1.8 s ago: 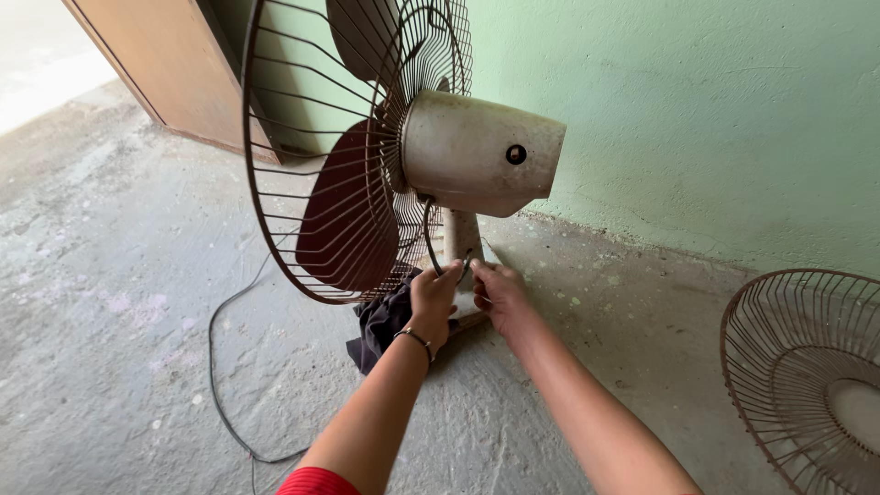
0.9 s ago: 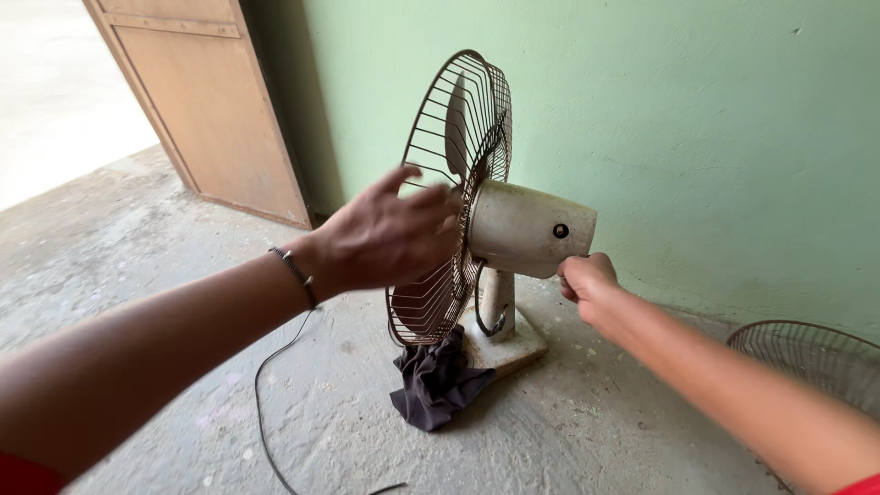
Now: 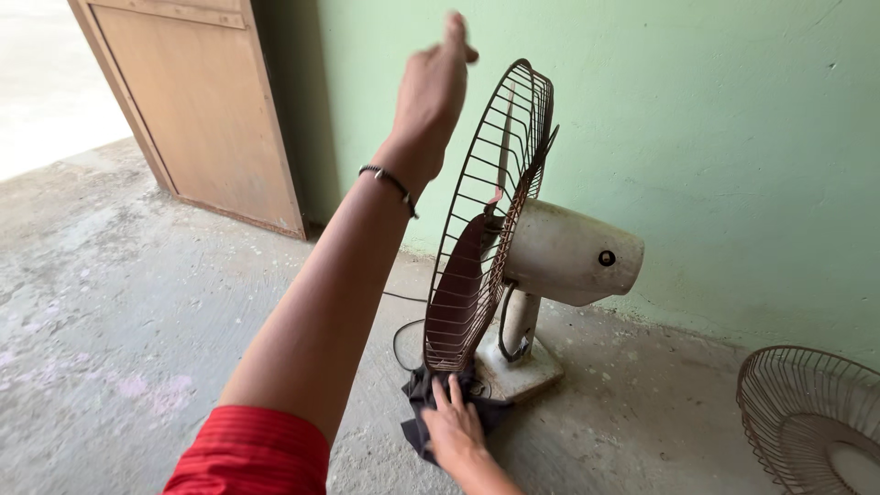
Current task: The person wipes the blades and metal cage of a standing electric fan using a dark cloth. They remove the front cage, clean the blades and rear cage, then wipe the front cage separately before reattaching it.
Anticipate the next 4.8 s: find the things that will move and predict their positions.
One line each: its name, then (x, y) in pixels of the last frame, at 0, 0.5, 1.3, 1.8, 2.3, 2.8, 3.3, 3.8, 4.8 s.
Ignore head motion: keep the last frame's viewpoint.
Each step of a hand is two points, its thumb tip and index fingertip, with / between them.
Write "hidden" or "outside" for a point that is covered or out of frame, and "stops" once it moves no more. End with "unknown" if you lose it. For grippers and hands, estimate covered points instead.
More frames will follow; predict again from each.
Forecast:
electric fan with red blades: (509, 245) (480, 220) (494, 274) (505, 245) (537, 275) (542, 269) (535, 281) (541, 298) (502, 307)
dark cloth: (443, 410) (549, 220) (719, 330) (630, 251) (700, 228) (670, 300) (545, 391) (531, 388) (438, 325)
left hand: (456, 18)/(473, 57) (496, 83)/(499, 106) (623, 157)/(533, 146) (430, 131)/(392, 83) (420, 159)/(416, 169) (426, 179)/(424, 198) (340, 196)/(374, 222) (443, 320)/(427, 330) (462, 394)/(455, 392)
right hand: (436, 441)/(435, 432) (573, 221)/(586, 205) (668, 256)/(675, 261) (617, 265)/(653, 222) (704, 227)/(744, 212) (701, 253)/(696, 287) (555, 349)/(566, 358) (534, 342)/(549, 345) (440, 278)/(436, 287)

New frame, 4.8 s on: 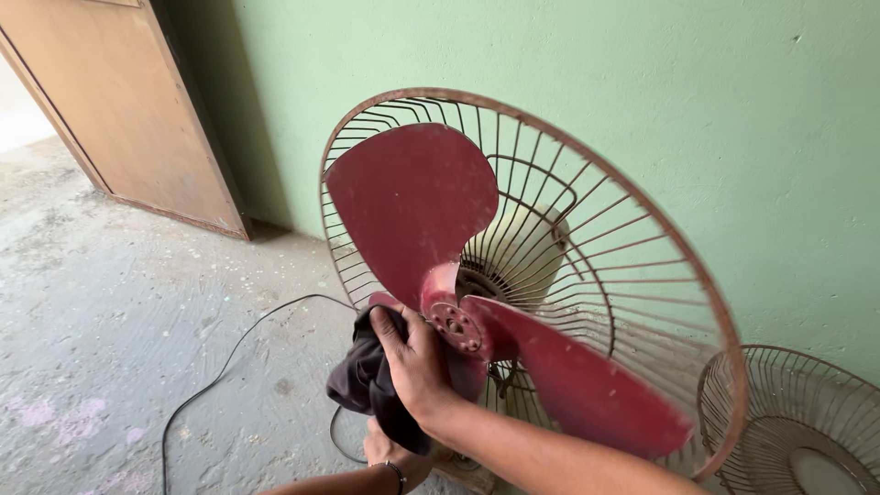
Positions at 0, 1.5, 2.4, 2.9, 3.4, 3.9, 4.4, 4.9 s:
electric fan with red blades: (467, 322) (539, 304) (528, 285) (548, 265) (516, 252) (463, 349) (463, 349) (512, 332)
dark cloth: (371, 378) (480, 401) (487, 372) (387, 309) (471, 369) (543, 218) (552, 225) (535, 256)
left hand: (427, 417)/(421, 411) (472, 460)/(441, 427) (410, 190)/(416, 213) (378, 135)/(376, 172) (345, 138)/(325, 145) (553, 192)/(539, 127) (510, 241)/(526, 128) (516, 187)/(511, 166)
right hand: (376, 313)/(377, 318) (504, 375)/(492, 372) (532, 337)/(536, 311) (439, 238)/(422, 195) (550, 302)/(520, 272) (630, 204)/(636, 163) (628, 187)/(540, 200) (560, 280)/(526, 261)

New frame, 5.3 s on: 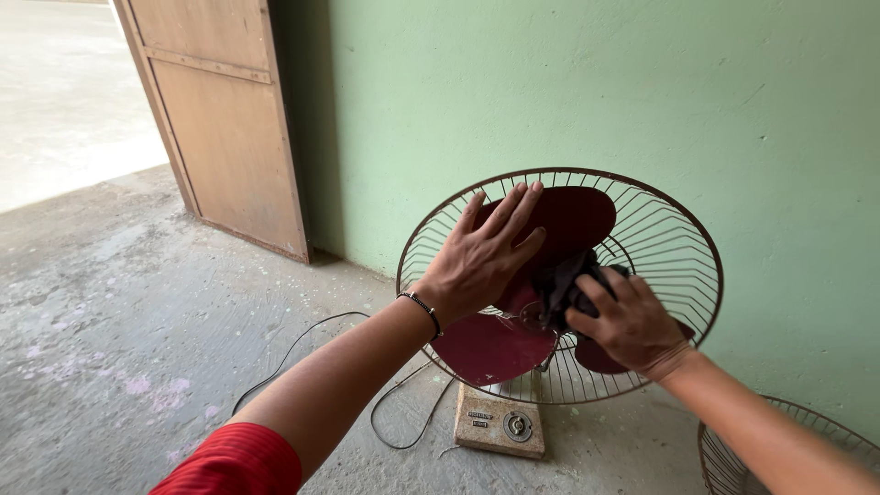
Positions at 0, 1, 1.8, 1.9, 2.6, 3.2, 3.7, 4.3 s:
electric fan with red blades: (529, 311) (539, 317) (533, 317) (537, 319) (545, 322) (521, 315) (520, 303) (522, 323)
dark cloth: (571, 286) (628, 236) (453, 351) (499, 382) (588, 379) (547, 272) (538, 321) (548, 285)
left hand: (521, 264)/(542, 229) (496, 188)/(490, 184) (490, 185)/(487, 178) (492, 185)/(488, 180) (522, 253)/(496, 175) (503, 249)/(533, 202) (515, 213)/(528, 188) (511, 217)/(519, 206)
right hand: (577, 317)/(572, 307) (629, 265)/(601, 252) (435, 393)/(422, 385) (476, 427)/(463, 420) (606, 367)/(615, 354) (547, 275)/(568, 247) (550, 349)/(527, 334) (552, 311)/(529, 298)

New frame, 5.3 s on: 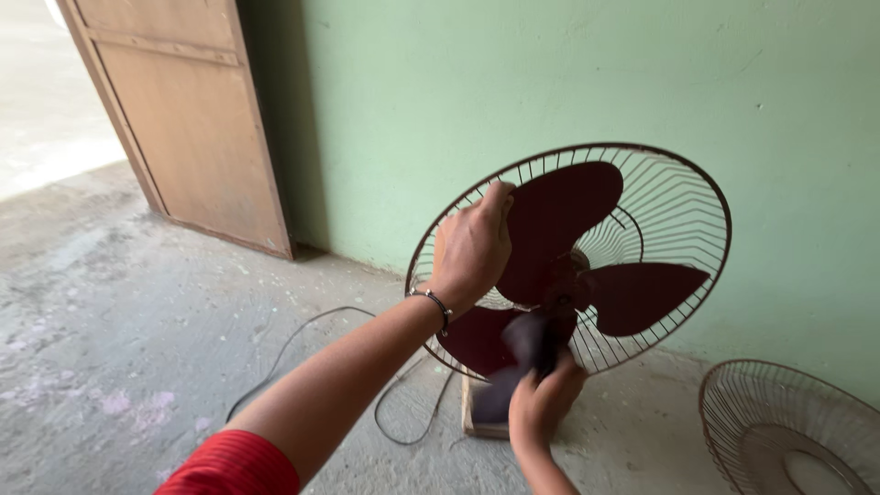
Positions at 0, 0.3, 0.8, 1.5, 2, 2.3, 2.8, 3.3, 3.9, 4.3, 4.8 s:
electric fan with red blades: (561, 296) (557, 299) (554, 306) (563, 315) (560, 308) (557, 304) (541, 305) (539, 299) (541, 289) (542, 271) (536, 298)
dark cloth: (525, 357) (469, 333) (609, 301) (595, 299) (630, 176) (585, 206) outside (518, 409) (423, 303) (541, 316) (619, 246)
left hand: (507, 199)/(507, 195) (508, 196)/(507, 194) (522, 212)/(538, 172) (586, 217)/(610, 165) (570, 207)/(565, 151) (524, 226)/(544, 180) (497, 164)/(480, 150) (486, 145)/(484, 171) (492, 118)/(512, 164) (520, 158)/(503, 161) (553, 209)/(530, 133)
right hand: (533, 368)/(552, 346) (471, 327)/(512, 313) (596, 346)/(622, 310) (587, 314)/(613, 281) (658, 176)/(649, 127) (604, 251)/(591, 191) outside (530, 372)/(500, 369) (463, 304)/(461, 318) (563, 311)/(548, 303) (675, 219)/(653, 204)

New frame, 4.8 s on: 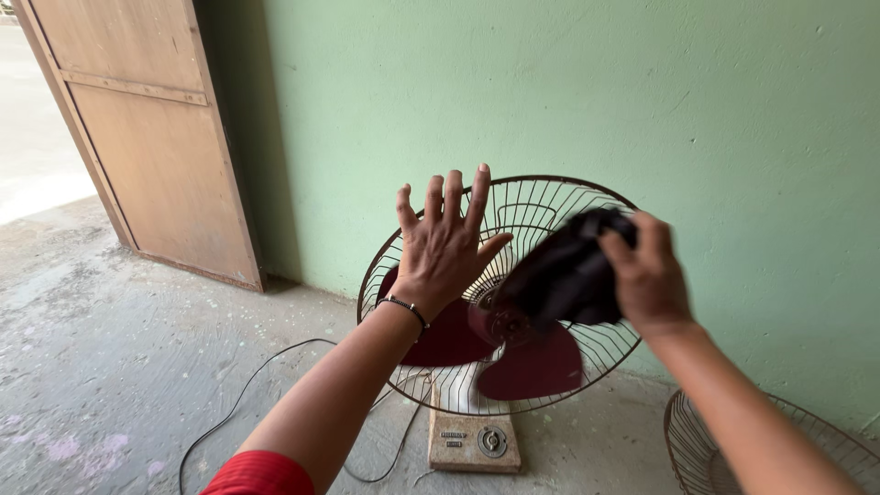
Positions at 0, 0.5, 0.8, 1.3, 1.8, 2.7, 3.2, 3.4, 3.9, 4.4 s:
dark cloth: (575, 271) (638, 258) (502, 259) (552, 282) (532, 240) (647, 281) (681, 325) (625, 333) (512, 420) (568, 362)
left hand: (509, 238)/(483, 168) (500, 243)/(485, 173) (469, 233)/(476, 174) (478, 231)/(470, 176) (477, 233)/(479, 175) (490, 232)/(482, 178) (483, 232)/(483, 182) (483, 233)/(484, 186) (481, 234)/(473, 186) (483, 231)/(485, 183)
right hand: (623, 244)/(603, 231) (668, 247)/(672, 218) (517, 255)/(501, 230) (579, 246)/(566, 228) (550, 251)/(515, 232) (653, 295)/(665, 290) (701, 339)/(732, 313) (637, 341)/(653, 323) (503, 417)/(515, 397) (557, 369)/(574, 365)

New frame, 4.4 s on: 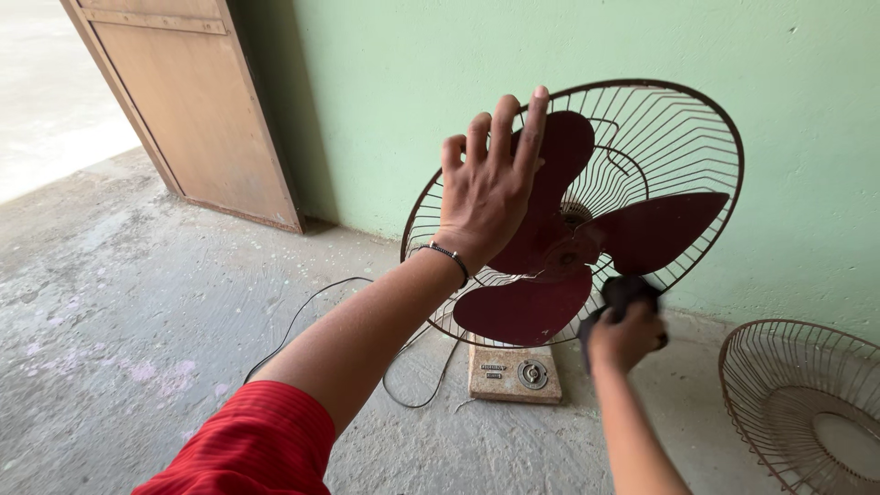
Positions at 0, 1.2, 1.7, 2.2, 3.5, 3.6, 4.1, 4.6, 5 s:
electric fan with red blades: (567, 257) (560, 263) (556, 259) (563, 264) (564, 263) (564, 265) (561, 237) (572, 260) (577, 230)
dark cloth: (622, 305) (493, 400) (486, 366) (531, 370) (609, 318) (571, 310) (549, 257) (443, 329) (565, 269)
right hand: (610, 313)/(628, 309) (512, 387)/(526, 381) (470, 392)/(469, 370) (542, 379)/(547, 360) (600, 334)/(637, 327) (554, 328)/(579, 320) (546, 259)/(584, 239) (422, 355)/(426, 323) (577, 272)/(614, 246)

